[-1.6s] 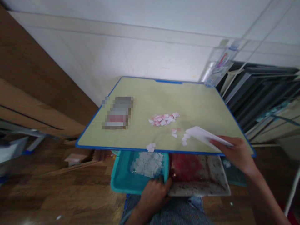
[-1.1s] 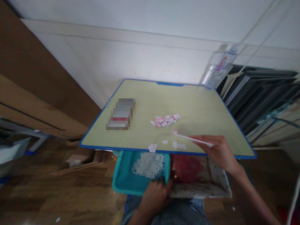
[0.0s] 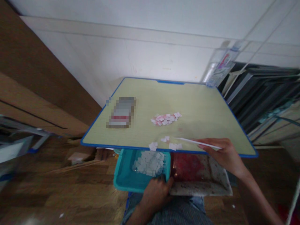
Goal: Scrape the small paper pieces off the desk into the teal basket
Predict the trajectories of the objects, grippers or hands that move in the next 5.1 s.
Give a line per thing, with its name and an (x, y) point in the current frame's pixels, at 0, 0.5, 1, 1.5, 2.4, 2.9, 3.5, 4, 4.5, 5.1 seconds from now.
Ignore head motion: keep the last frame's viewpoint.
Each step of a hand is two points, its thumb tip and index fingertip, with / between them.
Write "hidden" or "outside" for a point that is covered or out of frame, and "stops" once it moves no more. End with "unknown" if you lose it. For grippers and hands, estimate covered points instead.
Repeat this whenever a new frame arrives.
white scraper card: (199, 143) (193, 147) (209, 142) (194, 140) (189, 133) (162, 133) (153, 142) (201, 120) (204, 132) (218, 152)
small bunch of white paper scraps: (172, 144) (169, 142) (173, 143) (172, 142) (161, 141) (154, 145) (146, 161) hidden hidden hidden
left hand: (170, 196)/(172, 181) (171, 195)/(172, 180) (171, 196)/(173, 178) (171, 195)/(171, 181) (172, 195)/(173, 178) (172, 196)/(174, 176) (173, 194)/(175, 173) (171, 193)/(174, 171) (170, 192)/(174, 172) (169, 192)/(172, 176)
right hand: (202, 147)/(194, 143) (202, 149)/(192, 148) (216, 146)/(208, 143) (199, 142)/(191, 139) (192, 136)/(191, 138) (167, 135)/(170, 139) (158, 145)/(157, 147) (206, 123)/(202, 121) (209, 133)/(201, 133) (224, 158)/(213, 153)

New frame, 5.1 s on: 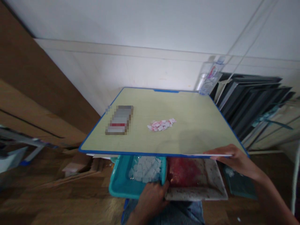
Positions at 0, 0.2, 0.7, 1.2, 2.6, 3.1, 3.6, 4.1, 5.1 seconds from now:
white scraper card: (210, 155) (218, 157) (185, 125) (176, 127) (178, 143) (170, 137) (178, 135) (179, 142) (183, 143)
left hand: (166, 200)/(168, 182) (166, 200)/(170, 182) (165, 203)/(167, 188) (167, 204)/(168, 192) stops
right hand: (215, 160)/(206, 156) (221, 162)/(212, 159) (187, 128)/(181, 125) (179, 129)/(172, 127) (182, 146)/(174, 143) (177, 142)/(170, 138) (182, 140)/(174, 137) (187, 145)/(177, 143) (190, 146)/(180, 144)

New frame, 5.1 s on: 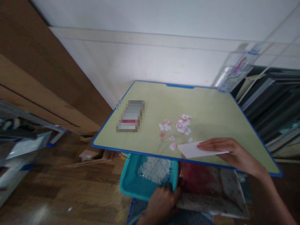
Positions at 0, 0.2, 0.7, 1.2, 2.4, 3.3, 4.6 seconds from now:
white scraper card: (202, 149) (206, 148) (204, 150) (211, 151) (204, 161) (229, 164) (190, 156)
right hand: (211, 154)/(199, 150) (216, 154)/(204, 150) (213, 155)/(201, 151) (221, 161)/(210, 156) (214, 169)/(202, 163) (240, 167)/(227, 163) (201, 159)/(189, 154)

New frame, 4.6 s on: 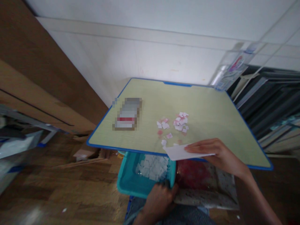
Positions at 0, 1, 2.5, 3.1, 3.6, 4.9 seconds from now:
white scraper card: (187, 153) (188, 149) (181, 146) (182, 140) (183, 154) (211, 143)
right hand: (199, 155)/(187, 151) (198, 154)/(187, 149) (187, 149)/(178, 146) (185, 142)/(177, 139) (184, 158)/(176, 156) (218, 147)/(208, 144)

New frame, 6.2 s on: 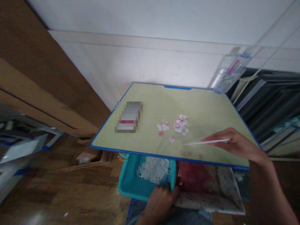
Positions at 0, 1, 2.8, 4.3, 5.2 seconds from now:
white scraper card: (207, 142) (200, 134) (227, 154) (204, 144) (181, 154)
right hand: (211, 145)/(202, 143) (206, 138)/(202, 138) (234, 158)/(229, 156) (206, 150)/(200, 147) (187, 156)/(178, 154)

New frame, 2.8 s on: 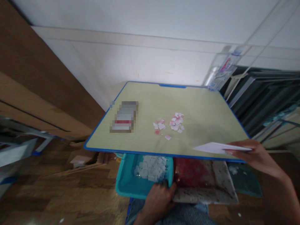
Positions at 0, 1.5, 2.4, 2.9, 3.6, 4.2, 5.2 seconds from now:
white scraper card: (220, 148) (199, 140) (177, 151) (175, 147) (173, 154) (189, 135) (180, 137)
left hand: (174, 202)/(174, 185) (173, 203)/(174, 188) (173, 203)/(173, 190) (173, 204)/(173, 191) (173, 204)/(173, 191) stops
right hand: (227, 152)/(223, 150) (201, 146)/(196, 143) (182, 152)/(174, 151) (178, 150)/(172, 149) (176, 156)/(169, 157) (192, 139)/(187, 137) (186, 140)/(178, 137)

